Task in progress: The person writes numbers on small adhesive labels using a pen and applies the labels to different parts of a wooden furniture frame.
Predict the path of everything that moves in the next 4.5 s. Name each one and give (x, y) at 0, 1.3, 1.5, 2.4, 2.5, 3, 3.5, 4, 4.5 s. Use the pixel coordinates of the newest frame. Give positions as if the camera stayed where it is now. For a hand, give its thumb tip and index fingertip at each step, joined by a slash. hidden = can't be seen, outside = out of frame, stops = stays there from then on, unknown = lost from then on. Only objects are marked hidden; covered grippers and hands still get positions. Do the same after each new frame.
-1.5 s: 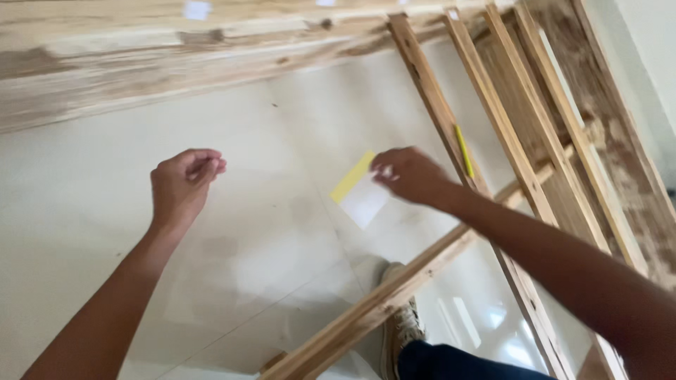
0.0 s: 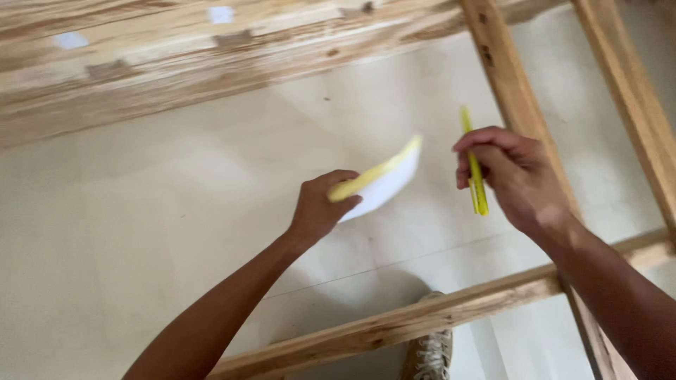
yellow-backed label sheet: (378, 184) (574, 192) (573, 195) (577, 198) (577, 199) (577, 199) (575, 199) stops
yellow pen: (474, 167) (599, 222) (612, 211) (603, 201) (603, 200) (600, 197) (626, 197) (621, 218) (611, 215)
left hand: (358, 200)/(359, 178) (546, 218)/(562, 151) (553, 197)/(513, 165) (537, 198)/(525, 193) (536, 198)/(525, 193) (534, 198)/(523, 193) (533, 196)/(525, 190) (550, 199)/(527, 193) (545, 198)/(528, 194)
right hand: (475, 145)/(461, 142) (546, 203)/(553, 194) (571, 185)/(567, 181) (550, 185)/(554, 185) (550, 183)/(554, 184) (552, 181)/(554, 182) (566, 181)/(567, 182) (572, 193)/(573, 192) (565, 192)/(569, 193)

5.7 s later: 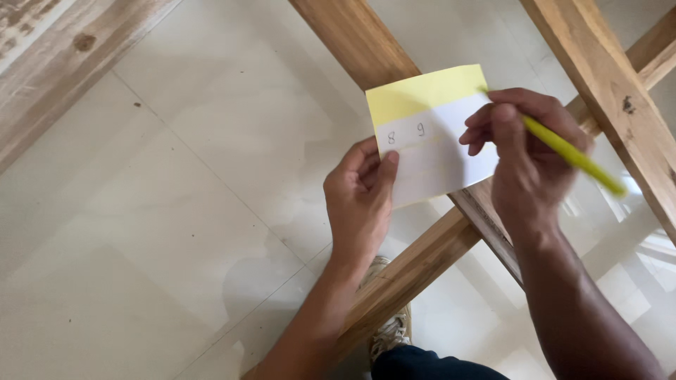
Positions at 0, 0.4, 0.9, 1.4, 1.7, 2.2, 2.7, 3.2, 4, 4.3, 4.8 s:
yellow-backed label sheet: (435, 134) (411, 140) (410, 133) (410, 133) (422, 140) (296, 139) stops
yellow pen: (556, 142) (418, 251) (423, 262) (428, 255) (463, 211) (457, 231) (346, 277) hidden hidden (17, 373) (17, 373)
white label marked 8 and 9: (407, 133) (376, 157) (394, 166) (394, 167) (399, 164) (396, 142) (302, 160) (163, 271) (172, 306) (176, 319) (183, 292)
left hand: (393, 156)/(396, 143) (372, 197)/(365, 184) (392, 213)/(397, 204) (380, 208)/(387, 206) (357, 202)/(354, 190) (311, 201)/(306, 187) (284, 171)/(292, 163) (134, 270)/(153, 265) (158, 294)/(151, 305) (141, 319)/(155, 326) (160, 320)/(163, 312)
right hand: (496, 107)/(485, 104) (374, 203)/(385, 203) (391, 219)/(399, 209) (397, 216)/(407, 215) (428, 166)/(443, 169) (433, 170)/(451, 186) (342, 223)/(342, 223) (301, 197)/(296, 188) (204, 277)/(192, 278) (181, 300)/(184, 298) (209, 286)/(200, 276)

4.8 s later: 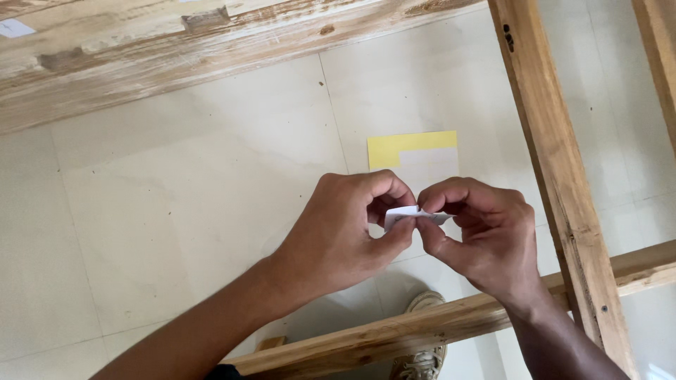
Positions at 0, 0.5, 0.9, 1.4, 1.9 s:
white label marked 8 and 9: (416, 216) (426, 217) (424, 212) (409, 193) (385, 199)
left hand: (408, 224)/(409, 220) (422, 221)/(418, 215) (424, 218)/(420, 203) (412, 199)/(402, 180) (383, 208)/(374, 193)
right hand: (417, 224)/(423, 213) (426, 226)/(440, 222) (426, 225)/(444, 212) (417, 203)/(440, 195) (389, 210)/(406, 193)

